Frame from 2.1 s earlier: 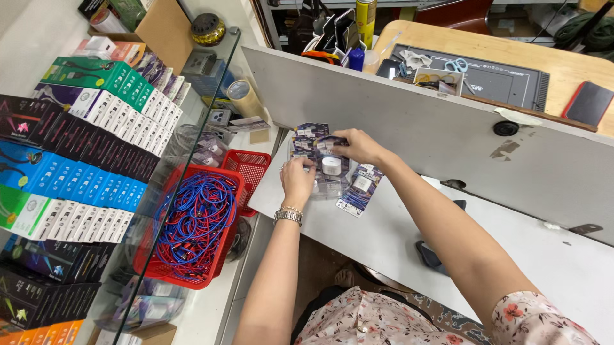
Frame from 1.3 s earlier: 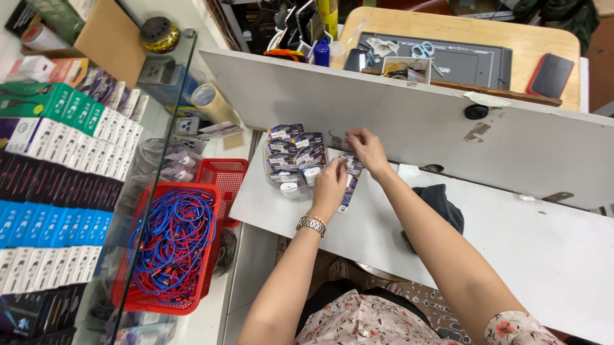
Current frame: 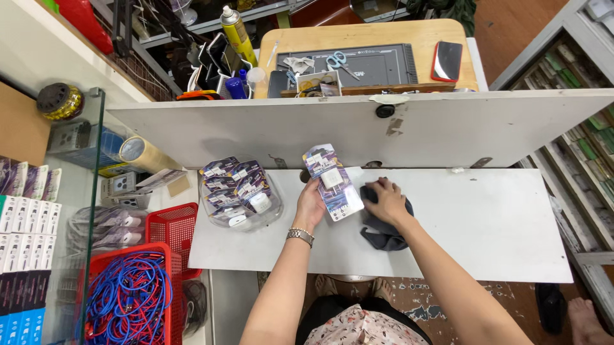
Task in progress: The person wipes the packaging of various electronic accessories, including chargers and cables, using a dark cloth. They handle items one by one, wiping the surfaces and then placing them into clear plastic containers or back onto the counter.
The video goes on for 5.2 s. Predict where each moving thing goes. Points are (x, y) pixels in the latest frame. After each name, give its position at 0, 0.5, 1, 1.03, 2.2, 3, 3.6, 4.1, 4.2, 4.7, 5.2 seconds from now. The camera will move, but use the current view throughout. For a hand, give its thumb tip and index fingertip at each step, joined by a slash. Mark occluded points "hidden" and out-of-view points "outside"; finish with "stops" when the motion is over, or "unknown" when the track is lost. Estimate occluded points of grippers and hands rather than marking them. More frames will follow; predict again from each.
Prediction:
purple charger blister pack: (332, 182) (355, 179) (369, 177) (369, 176) (387, 190) (387, 184) (369, 174) (352, 179) (344, 183) (320, 185) (237, 147)
dark grey cloth: (386, 222) (406, 184) (445, 214) (449, 213) (437, 188) (400, 205) (384, 200) (371, 196) (372, 202) (380, 204) (380, 204)
left hand: (317, 178)/(324, 169) (344, 178)/(349, 169) (350, 174)/(356, 165) (351, 174)/(357, 165) (372, 182)/(375, 170) (386, 179)/(370, 170) (368, 168)/(359, 161) (336, 168)/(344, 160) (328, 168)/(332, 161) (328, 188)/(300, 167) (252, 186)/(233, 172)
right hand: (367, 205)/(368, 184) (394, 190)/(401, 168) (433, 197)/(429, 181) (434, 195)/(432, 178) (435, 180)/(435, 158) (397, 173)/(393, 163) (384, 181)/(377, 170) (379, 198)/(371, 181) (371, 211)/(362, 195) (327, 160)/(326, 150) (264, 120)/(262, 114)

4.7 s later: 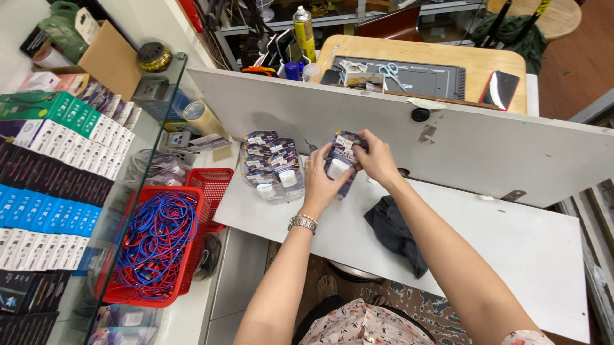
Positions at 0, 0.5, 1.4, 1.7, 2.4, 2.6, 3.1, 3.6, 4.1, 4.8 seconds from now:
purple charger blister pack: (342, 163) (286, 114) (267, 107) (266, 121) (273, 140) (267, 137) hidden hidden hidden hidden
left hand: (349, 172)/(329, 147) (283, 159)/(270, 143) (279, 158)/(272, 147) (279, 157)/(272, 146) (279, 159)/(269, 140) (269, 150)/(259, 137) (242, 189)/(238, 183) (242, 291)/(236, 285) outside outside
right hand: (354, 146)/(356, 138) (308, 98)/(308, 92) (279, 89)/(280, 81) (273, 104)/(274, 97) (284, 134)/(278, 128) (276, 134)/(272, 123) (249, 189)/(244, 177) (251, 271)/(243, 260) (215, 343)/(205, 334) (159, 321)/(163, 307)

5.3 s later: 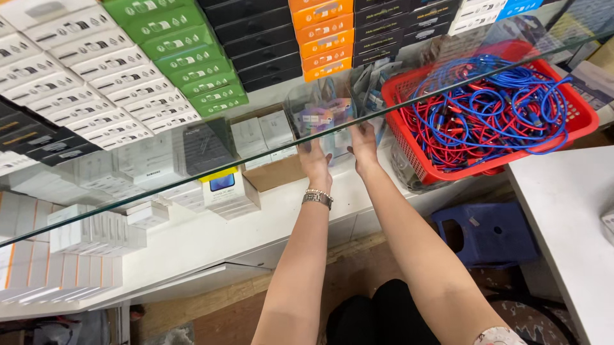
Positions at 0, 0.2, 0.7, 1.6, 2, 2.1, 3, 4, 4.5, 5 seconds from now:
clear tub for teal and purple packs: (324, 120) (324, 121) (340, 141) (490, 258) outside outside outside outside stops
red basket of blue and red cables: (487, 110) (487, 110) (487, 110) (487, 110) (487, 110) (487, 110) (487, 110) (517, 92) (453, 102) (443, 118)
bunch of teal and purple charger packs: (324, 117) (324, 119) (338, 139) (490, 253) outside outside outside outside stops
left hand: (315, 135)/(306, 135) (318, 136)/(304, 139) (333, 166)/(308, 157) (459, 274)/(438, 239) outside outside outside (442, 146)/(417, 133) (385, 118)/(378, 114) (371, 123)/(372, 120)
right hand: (349, 124)/(359, 123) (342, 125)/(358, 121) (367, 160)/(379, 133) (577, 288)/(579, 261) outside outside outside outside/(611, 124) (553, 79)/(563, 70) (533, 86)/(527, 89)

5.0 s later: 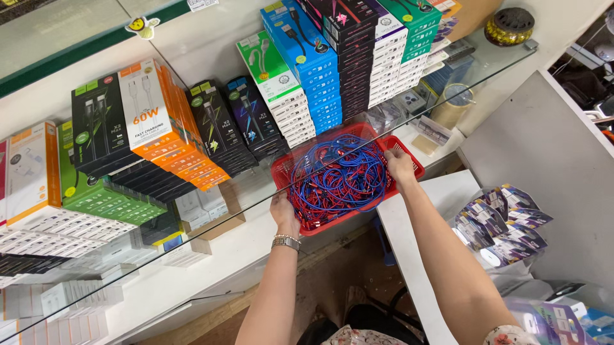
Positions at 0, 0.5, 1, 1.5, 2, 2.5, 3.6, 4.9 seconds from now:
clear tub of purple charger packs: (496, 230) (496, 230) (496, 230) (496, 230) (496, 230) (496, 230) (496, 230) (513, 230)
red basket of blue and red cables: (336, 178) (364, 223) outside outside outside outside outside outside
left hand: (283, 191)/(285, 187) (300, 221)/(304, 216) (382, 300)/(386, 294) outside outside outside (407, 269)/(416, 261) (477, 231)/(471, 215)
right hand: (387, 151)/(388, 150) (436, 214)/(434, 210) outside outside outside outside (439, 281)/(435, 270) (533, 259)/(538, 246)

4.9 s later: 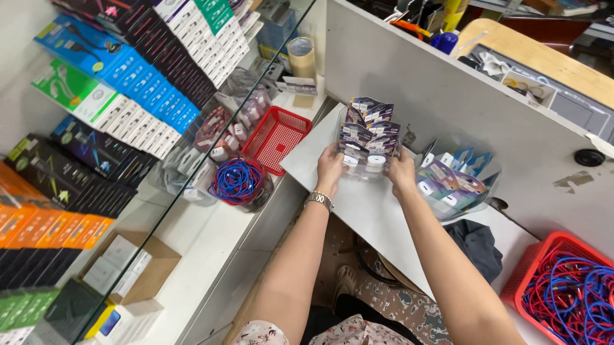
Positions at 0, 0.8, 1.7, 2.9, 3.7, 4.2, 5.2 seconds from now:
clear tub of purple charger packs: (367, 141) (249, 223) (171, 216) (169, 212) stops
small clear tub of coiled cables: (241, 183) (241, 183) (241, 183) (243, 172) (195, 248) (185, 267) (185, 267)
clear tub of white charger packs: (189, 174) (189, 174) (189, 174) (189, 174) (189, 174) (189, 174) (207, 168)
left hand: (342, 155)/(337, 144) (232, 256)/(227, 249) (174, 246)/(169, 248) (229, 187)/(218, 183) (171, 281)/(161, 272) (178, 241)/(168, 233) (210, 186)/(205, 183)
right hand: (390, 157)/(393, 145) (281, 234)/(277, 216) (189, 224)/(203, 207) (262, 164)/(265, 147) (214, 245)/(208, 230) (205, 221)/(213, 210) (218, 162)/(221, 155)

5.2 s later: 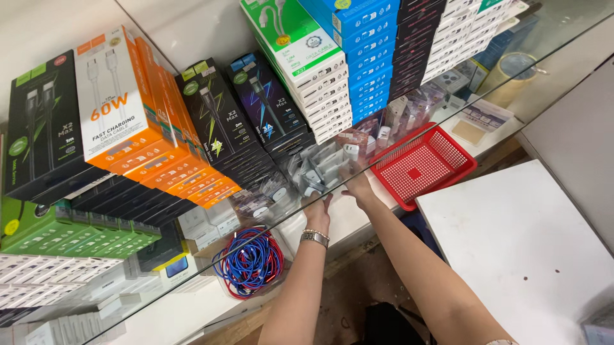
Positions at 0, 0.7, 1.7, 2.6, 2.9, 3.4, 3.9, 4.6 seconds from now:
clear tub of white charger packs: (324, 170) (422, 238) (584, 256) stops
left hand: (319, 191)/(314, 183) (416, 286)/(388, 249) (537, 257)/(532, 257) outside outside outside unknown
right hand: (342, 170)/(346, 161) (469, 279)/(480, 260) outside outside outside outside unknown

